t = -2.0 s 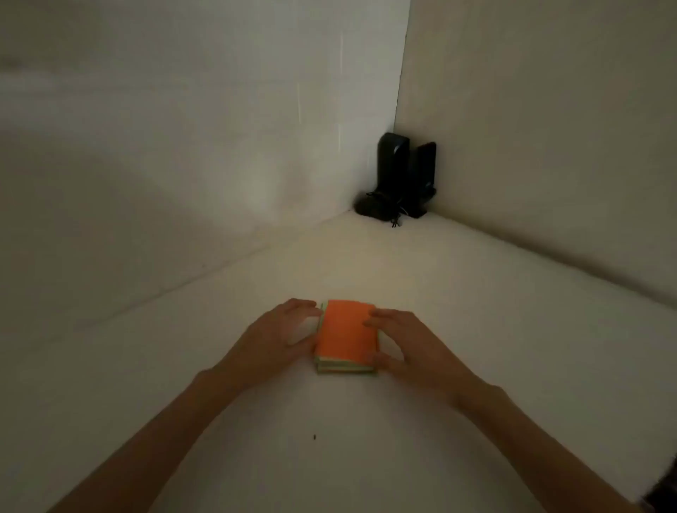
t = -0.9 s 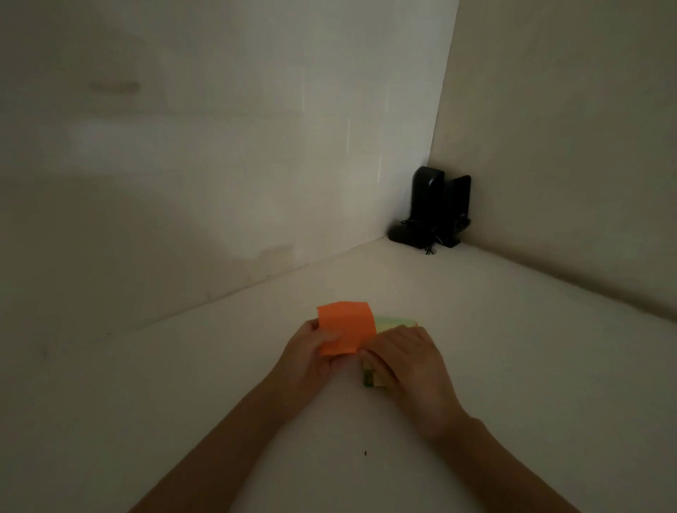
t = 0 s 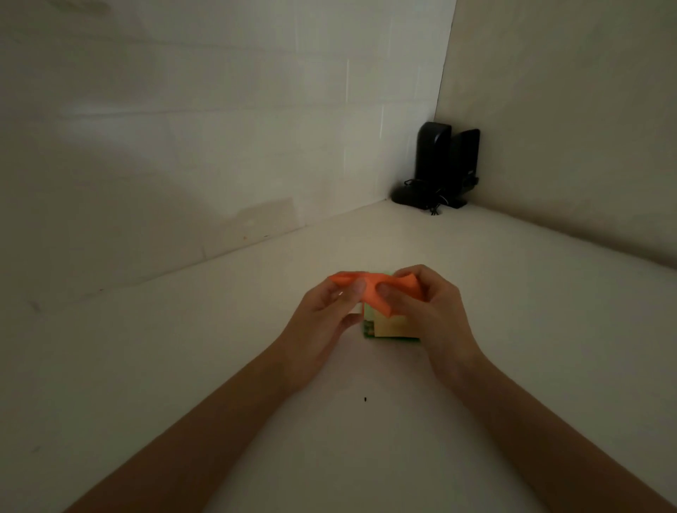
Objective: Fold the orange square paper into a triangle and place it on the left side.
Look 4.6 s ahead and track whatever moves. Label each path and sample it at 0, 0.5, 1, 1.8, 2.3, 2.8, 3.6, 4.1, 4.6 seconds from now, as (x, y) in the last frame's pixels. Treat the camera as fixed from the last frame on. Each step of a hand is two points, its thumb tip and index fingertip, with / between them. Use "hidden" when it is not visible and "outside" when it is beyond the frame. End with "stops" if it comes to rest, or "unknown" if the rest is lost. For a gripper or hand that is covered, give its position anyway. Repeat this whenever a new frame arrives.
orange square paper: (378, 290) (388, 296) (359, 326) (386, 280) (377, 252) (384, 254) (374, 274) (376, 273) (370, 286)
left hand: (362, 282)/(376, 278) (360, 286)/(362, 276) (346, 267)/(353, 292) (357, 286)/(366, 289) (354, 279)/(363, 274) (367, 289)/(373, 278) (351, 287)/(361, 282) (347, 287)/(360, 280) (345, 282)/(354, 276)
right hand: (378, 287)/(385, 285) (388, 273)/(389, 275) (365, 298)/(365, 300) (409, 265)/(403, 257) (376, 287)/(369, 282) (379, 285)/(383, 289) (373, 302)/(356, 281) (373, 303)/(359, 276) (391, 299)/(375, 265)

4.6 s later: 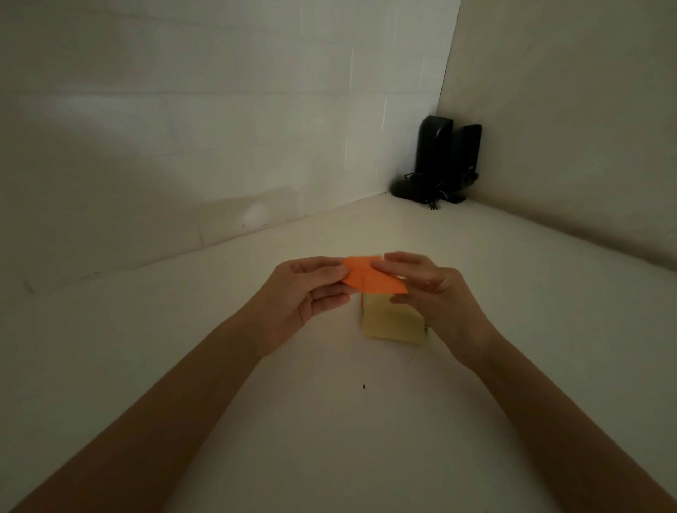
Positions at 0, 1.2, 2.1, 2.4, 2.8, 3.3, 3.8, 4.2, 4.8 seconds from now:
orange square paper: (371, 275) (395, 241) (395, 257) (394, 259) (395, 251) (386, 251) (387, 247) (398, 278) (392, 284)
left hand: (346, 271)/(355, 264) (370, 272)/(370, 250) (365, 273)/(366, 252) (366, 278)/(371, 270) (367, 273)/(366, 279) (362, 271)/(362, 277) (358, 260)/(369, 278) (367, 279)/(367, 292) (359, 281)/(366, 266)
right hand: (391, 288)/(376, 254) (394, 266)/(388, 261) (392, 266)/(415, 242) (390, 268)/(413, 240) (378, 288)/(374, 290) (393, 270)/(383, 285) (406, 258)/(396, 271) (400, 261)/(390, 271) (405, 256)/(393, 267)

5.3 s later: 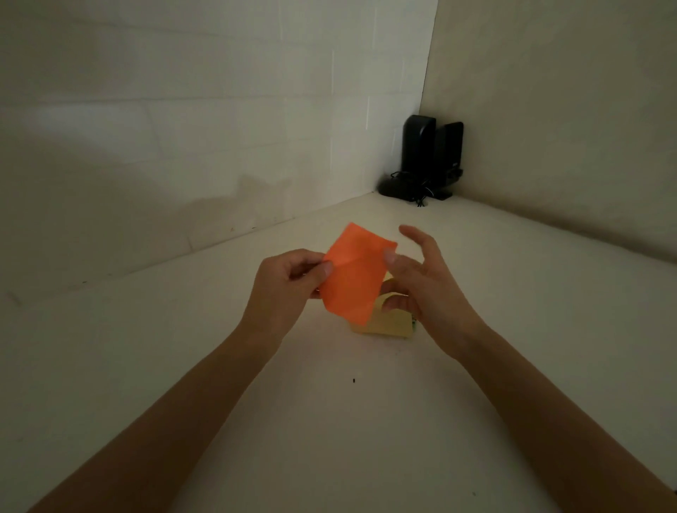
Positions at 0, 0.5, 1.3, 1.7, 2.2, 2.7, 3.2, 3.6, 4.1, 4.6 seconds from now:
orange square paper: (355, 273) (362, 242) (361, 250) (361, 252) (378, 256) (362, 270) (324, 334) (317, 339) (326, 338) (313, 340)
left hand: (328, 265)/(334, 259) (339, 260)/(340, 256) (341, 271)/(342, 260) (338, 268)/(350, 270) (357, 271)/(362, 279) (336, 272)/(340, 287) (305, 335)/(279, 334) (293, 348)/(277, 351) (296, 392)/(313, 364) (291, 388)/(302, 359)
right hand: (379, 254)/(390, 230) (364, 269)/(357, 266) (384, 263)/(393, 233) (374, 264)/(372, 259) (380, 260)/(382, 262) (379, 262)/(381, 255) (317, 333)/(346, 309) (343, 327)/(342, 312) (364, 323)/(350, 310) (320, 297)/(331, 287)

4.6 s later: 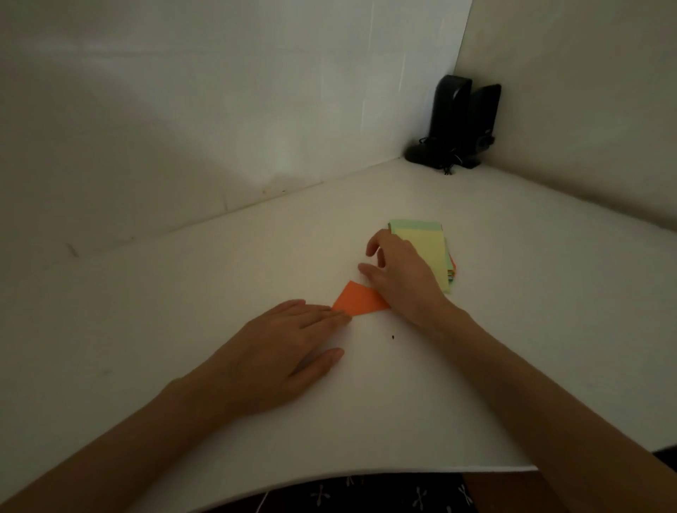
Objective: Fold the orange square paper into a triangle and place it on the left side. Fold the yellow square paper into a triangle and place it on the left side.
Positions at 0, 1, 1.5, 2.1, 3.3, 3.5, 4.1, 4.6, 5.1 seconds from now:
orange square paper: (359, 299) (305, 197) stops
yellow square paper: (424, 254) (422, 247) (388, 268) (382, 262) (378, 311) (382, 315) (383, 314) (380, 309) (374, 300)
left hand: (340, 341)/(343, 317) (347, 249)/(349, 256) (355, 266)/(371, 254) (362, 276)/(367, 253) (373, 288)/(379, 272) (375, 283)/(382, 271) (372, 275)/(373, 268) (367, 272)/(384, 261) (357, 270)/(366, 262)
right hand: (357, 261)/(367, 252) (398, 272)/(398, 250) (369, 301)/(360, 267) (386, 261)/(394, 275) (380, 280)/(388, 289) (377, 274)/(393, 287) (382, 275)/(382, 258) (381, 275)/(384, 278) (387, 276)/(377, 279)

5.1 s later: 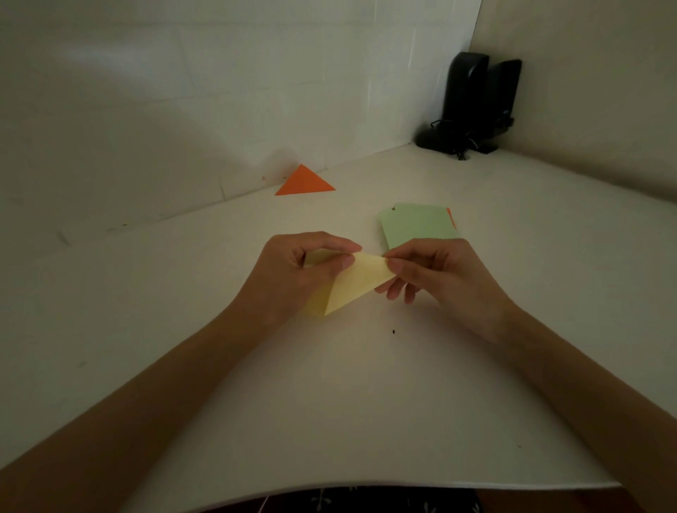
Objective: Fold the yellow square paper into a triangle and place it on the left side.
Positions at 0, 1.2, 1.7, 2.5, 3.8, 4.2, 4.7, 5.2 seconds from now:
yellow square paper: (347, 278) (346, 227) (377, 233) (373, 267) (356, 298) (370, 309) (380, 297) (391, 262)
left hand: (355, 257)/(363, 247) (338, 231)/(343, 240) (362, 248)/(367, 248) (353, 255)/(352, 265) (359, 250)/(367, 256) (372, 261)/(377, 272) (365, 263)/(366, 265) (352, 260)/(355, 252)
right hand: (388, 263)/(377, 267) (383, 264)/(383, 262) (374, 264)/(372, 262) (388, 252)/(392, 257) (378, 264)/(370, 262) (370, 269)/(382, 294) (381, 258)/(379, 269) (388, 257)/(387, 246)

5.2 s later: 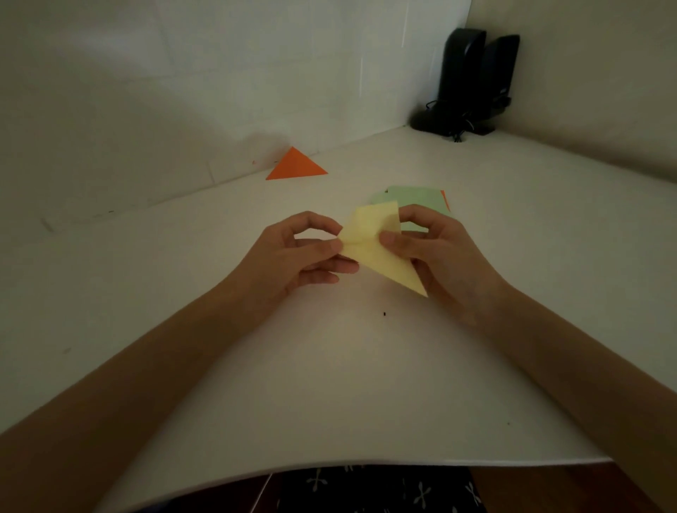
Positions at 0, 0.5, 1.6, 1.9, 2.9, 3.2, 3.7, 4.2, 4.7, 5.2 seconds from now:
yellow square paper: (381, 243) (380, 260) (359, 252) (370, 262) (350, 264) (350, 267) (375, 305) (373, 277) (357, 221) (370, 240)
left hand: (341, 242)/(343, 234) (341, 248)/(339, 233) (320, 234)/(332, 237) (344, 254)/(343, 239) (326, 242)/(332, 238) (314, 236)/(333, 237) (358, 275)/(358, 270) (342, 253)/(340, 253) (332, 232)/(343, 218) (351, 246)/(347, 256)
right hand: (378, 239)/(376, 227) (375, 237)/(371, 241) (362, 270)/(349, 229) (376, 232)/(385, 255) (377, 240)/(371, 231) (387, 252)/(357, 237) (359, 269)/(358, 272) (382, 235)/(373, 236) (365, 243)/(354, 232) (376, 229)/(391, 212)

